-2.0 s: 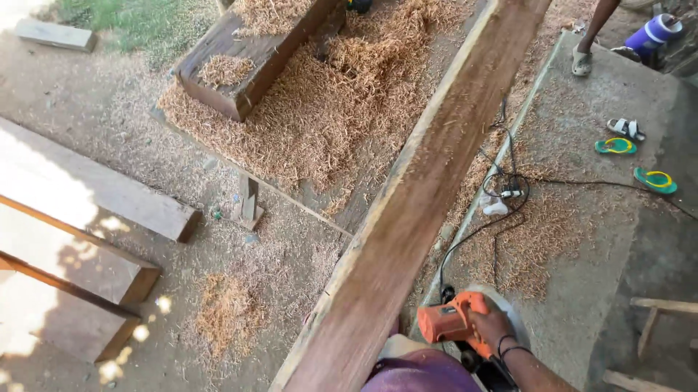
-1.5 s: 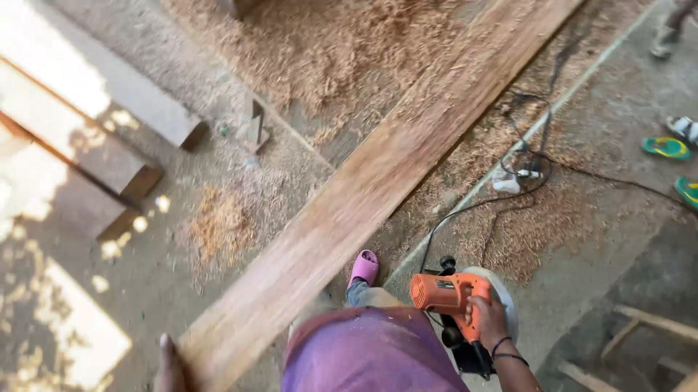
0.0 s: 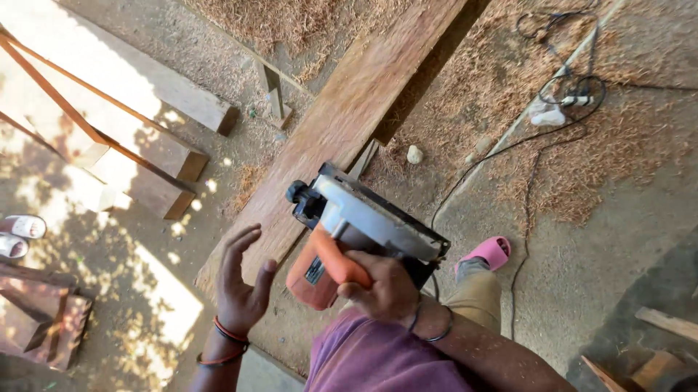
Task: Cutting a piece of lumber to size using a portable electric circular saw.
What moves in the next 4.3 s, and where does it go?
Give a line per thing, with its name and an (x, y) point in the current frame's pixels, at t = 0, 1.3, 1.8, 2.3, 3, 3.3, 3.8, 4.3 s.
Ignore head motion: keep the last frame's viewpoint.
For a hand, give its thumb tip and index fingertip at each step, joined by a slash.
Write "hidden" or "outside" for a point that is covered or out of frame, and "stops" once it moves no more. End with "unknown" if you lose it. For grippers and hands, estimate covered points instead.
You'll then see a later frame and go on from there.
left hand: (274, 260)/(259, 234) (417, 93)/(416, 53) (422, 3)/outside (256, 90)/(248, 79) (324, 313)/(336, 277) (314, 304)/(335, 280) (324, 304)/(342, 286) (321, 301)/(332, 282)
right hand: (341, 292)/(342, 257) (326, 309)/(329, 279) unknown

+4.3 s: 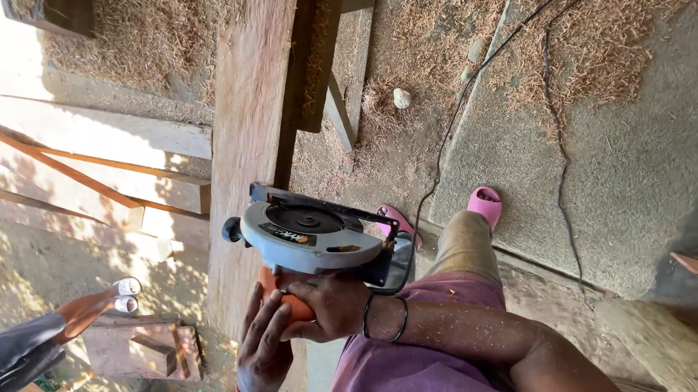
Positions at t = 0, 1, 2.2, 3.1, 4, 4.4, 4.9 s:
left hand: (289, 320)/(286, 304) (292, 323)/(288, 304) (382, 280)/(384, 236) (375, 252)/(364, 222) (373, 248)/(359, 224) (371, 250)/(359, 227) (369, 251)/(359, 229)
right hand: (284, 336)/(281, 286) (286, 341)/(277, 302) (351, 281)/(338, 263) (384, 287)/(370, 272) (353, 318)/(337, 308) stops

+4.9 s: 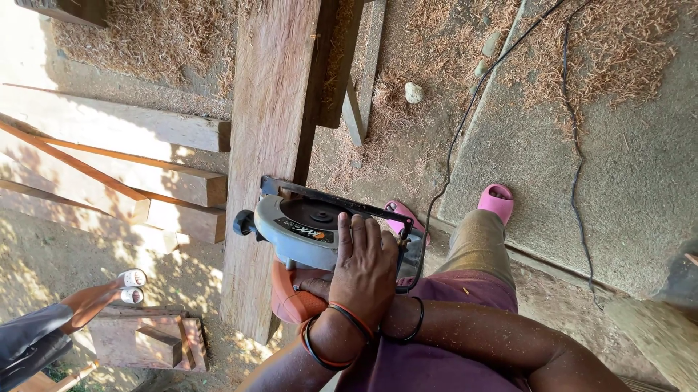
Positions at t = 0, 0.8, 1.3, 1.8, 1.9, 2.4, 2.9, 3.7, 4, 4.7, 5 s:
left hand: (386, 254)/(376, 231) (384, 251)/(374, 229) (385, 251)/(374, 231) (382, 250)/(372, 227) (381, 250)/(371, 228) (378, 247)/(367, 232) (377, 246)/(367, 234) (371, 275)/(364, 235) (215, 312)/(185, 299) (230, 331)/(263, 326) (226, 320)/(252, 307)
right hand: (359, 316)/(343, 305) (381, 324)/(366, 310) (383, 324)/(367, 308) (381, 318)/(365, 300) (380, 317)/(364, 298) (377, 309)/(362, 288) (372, 304)/(357, 281) (298, 319)/(288, 278) (290, 330)/(280, 283) (283, 330)/(274, 280) (283, 329)/(274, 277)

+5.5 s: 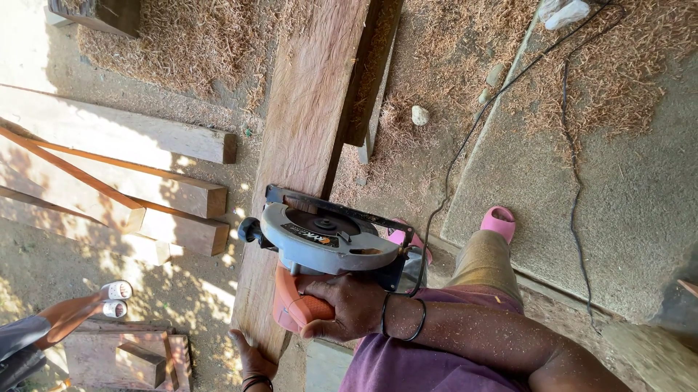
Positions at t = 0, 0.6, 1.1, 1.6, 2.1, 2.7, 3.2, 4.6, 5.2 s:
orange and grey circular saw: (323, 244) (320, 242) (316, 242) (312, 240) (309, 238) (305, 237) (304, 235) (290, 232) (285, 230)
left hand: (228, 329)/(257, 318) (233, 328)/(261, 319) (236, 327)/(262, 316) (238, 327)/(263, 316) (243, 326)/(266, 314) (246, 327)/(268, 316) (247, 326)/(267, 315) (252, 326)/(270, 316) (253, 328)/(270, 320)
right hand: (303, 338)/(291, 288) (300, 336)/(288, 288) (296, 336)/(284, 289) (291, 333)/(281, 285) (287, 343)/(275, 285) (285, 328)/(272, 278) (285, 323)/(272, 278) (274, 309)/(250, 274) (271, 307)/(245, 272)

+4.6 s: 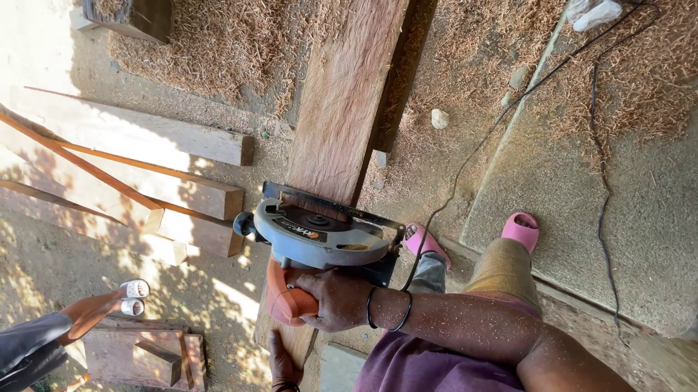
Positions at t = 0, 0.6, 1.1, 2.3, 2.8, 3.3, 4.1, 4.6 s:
orange and grey circular saw: (316, 240) (312, 238) (309, 237) (215, 239) (256, 287) (337, 288) (373, 263) (376, 270)
short wooden offcut: hidden hidden hidden hidden hidden (398, 364) (316, 247) (311, 233)
right hand: (300, 318)/(277, 283) (297, 316)/(272, 280) (297, 314)/(269, 277) (206, 311)/(193, 275) (266, 338)/(247, 312) (341, 322)/(331, 302) (376, 288)/(370, 267) (385, 292)/(379, 276)

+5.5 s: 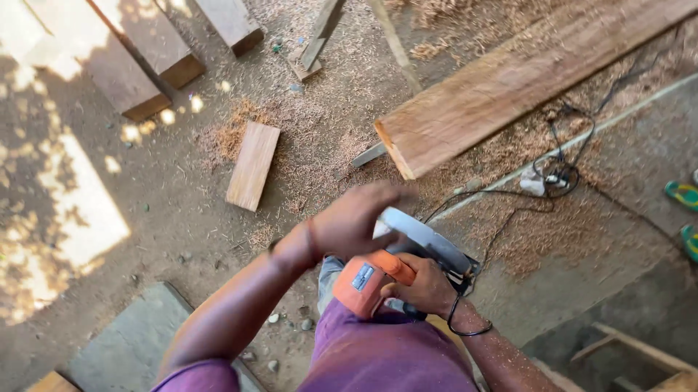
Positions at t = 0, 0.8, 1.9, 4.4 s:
orange and grey circular saw: (401, 264) (447, 236) (442, 235) (444, 223)
left hand: (399, 237)/(416, 192) (408, 290)/(446, 270) (422, 306)/(437, 282) (439, 335)/(447, 301)
right hand: (383, 286)/(388, 264) (408, 297)/(407, 264) (393, 308)/(395, 270) (457, 238)/(467, 237)

